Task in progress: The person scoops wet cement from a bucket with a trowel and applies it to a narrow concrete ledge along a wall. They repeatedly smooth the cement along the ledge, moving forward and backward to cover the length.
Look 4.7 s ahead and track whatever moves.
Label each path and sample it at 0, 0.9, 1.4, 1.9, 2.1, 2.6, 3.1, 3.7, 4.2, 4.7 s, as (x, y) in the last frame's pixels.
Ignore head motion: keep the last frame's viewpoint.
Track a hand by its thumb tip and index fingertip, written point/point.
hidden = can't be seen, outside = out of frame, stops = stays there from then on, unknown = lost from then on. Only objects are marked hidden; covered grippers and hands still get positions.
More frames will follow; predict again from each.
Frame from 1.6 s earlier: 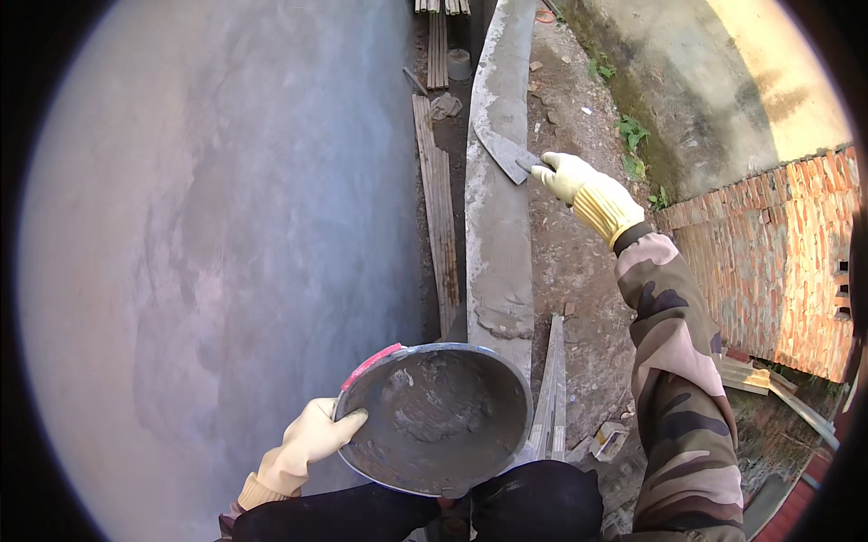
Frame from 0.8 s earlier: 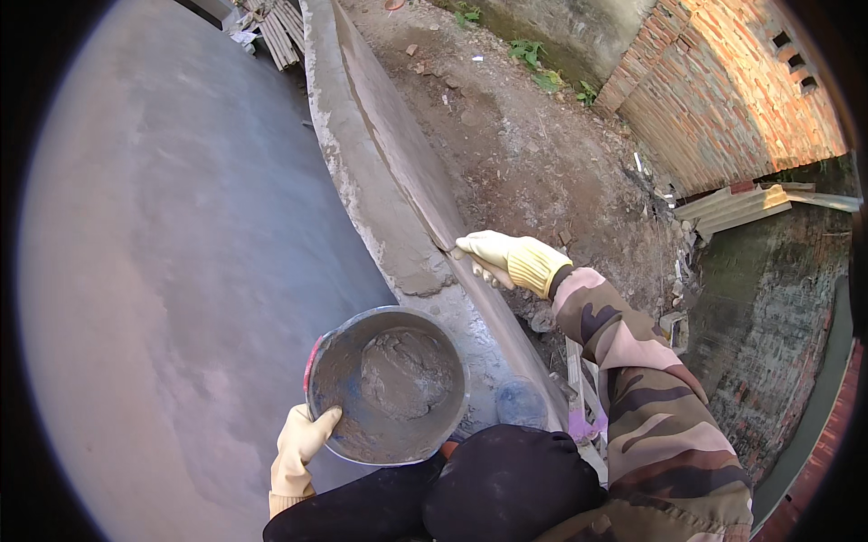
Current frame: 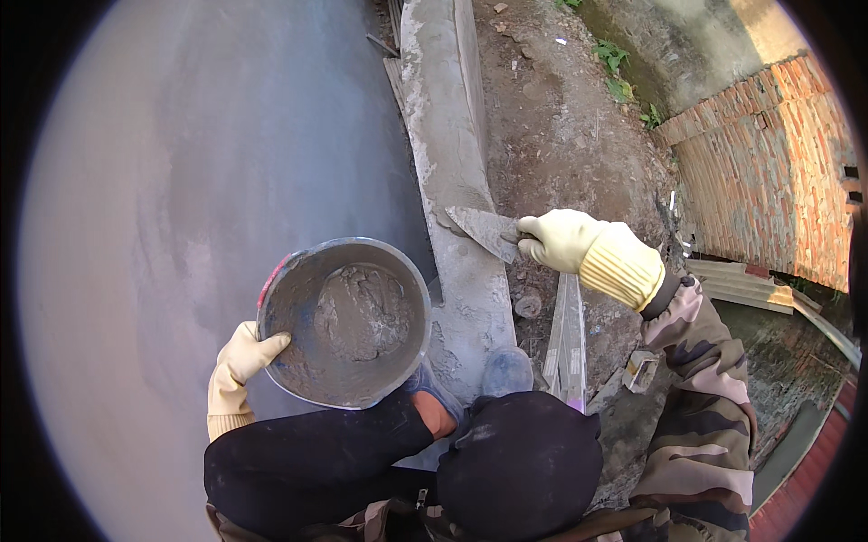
pointed metal trowel: (492, 232) (499, 297) (500, 251) (501, 268) (517, 271) (514, 268) (505, 237) (526, 319) (486, 199) (498, 267)
right hand: (525, 245)/(526, 231) (518, 334)/(524, 317) (530, 289)/(528, 266) (538, 269)/(533, 256) (552, 293)/(550, 276) (533, 312)/(537, 298) (529, 269)/(519, 268) (544, 324)/(535, 330) (529, 207)/(528, 195) (536, 275)/(539, 265)

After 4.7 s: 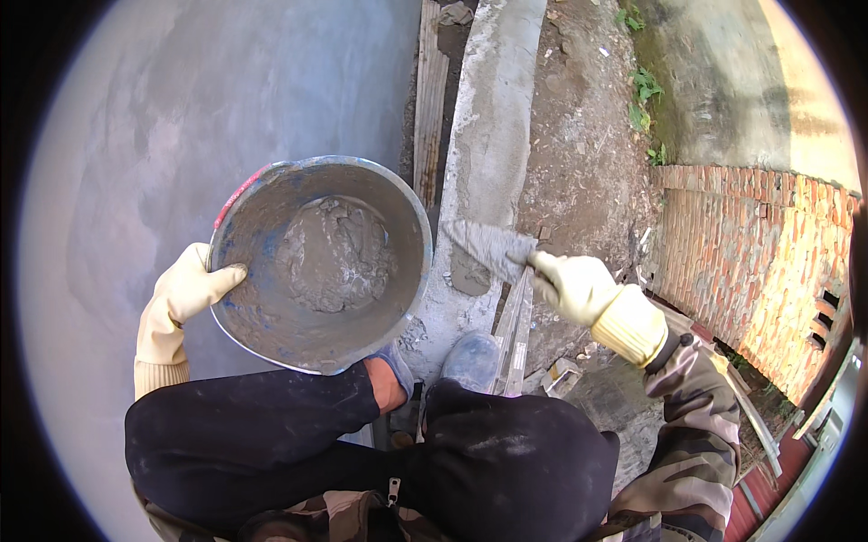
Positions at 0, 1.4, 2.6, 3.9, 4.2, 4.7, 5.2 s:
grey cement bucket with red handle grip: (321, 264) (303, 261) (307, 260) (305, 263) (288, 246) (282, 243) (287, 239)
pointed metal trowel: (499, 251) (528, 113) (524, 242) (496, 328) (505, 240) (435, 298) (494, 244)
left hand: (240, 274)/(235, 284) (234, 266)/(235, 269) (239, 267)/(240, 269) (234, 266)/(237, 268) (230, 259)/(237, 255) (225, 258)/(230, 251) (229, 254)/(230, 250)
right hand: (538, 274)/(542, 264) (552, 115)/(538, 128) (536, 250)/(533, 259) (517, 328)/(505, 333) (513, 290)/(523, 282) (450, 348)/(454, 332) (504, 298)/(512, 280)

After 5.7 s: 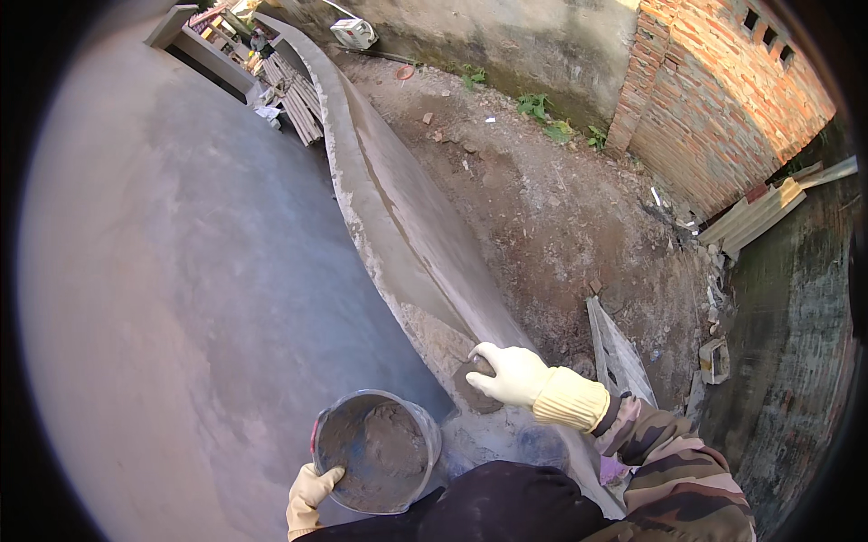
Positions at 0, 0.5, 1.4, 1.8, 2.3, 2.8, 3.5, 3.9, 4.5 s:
grey cement bucket with red handle grip: (376, 451) (383, 455) (378, 458) (371, 449) (368, 443) (370, 442) (376, 445) (378, 439) (396, 438)
pointed metal trowel: (442, 343) (435, 212) (416, 248) (445, 287) (485, 333) (533, 350) (534, 363) (490, 328) (563, 356)
right hand: (470, 375)/(476, 355) (446, 221)/(458, 225) (439, 252)/(445, 251) (474, 294)/(472, 292) (522, 355)/(520, 352) (549, 364)/(556, 357) (547, 373)/(556, 368) (509, 345)/(516, 338) (583, 392)/(595, 379)

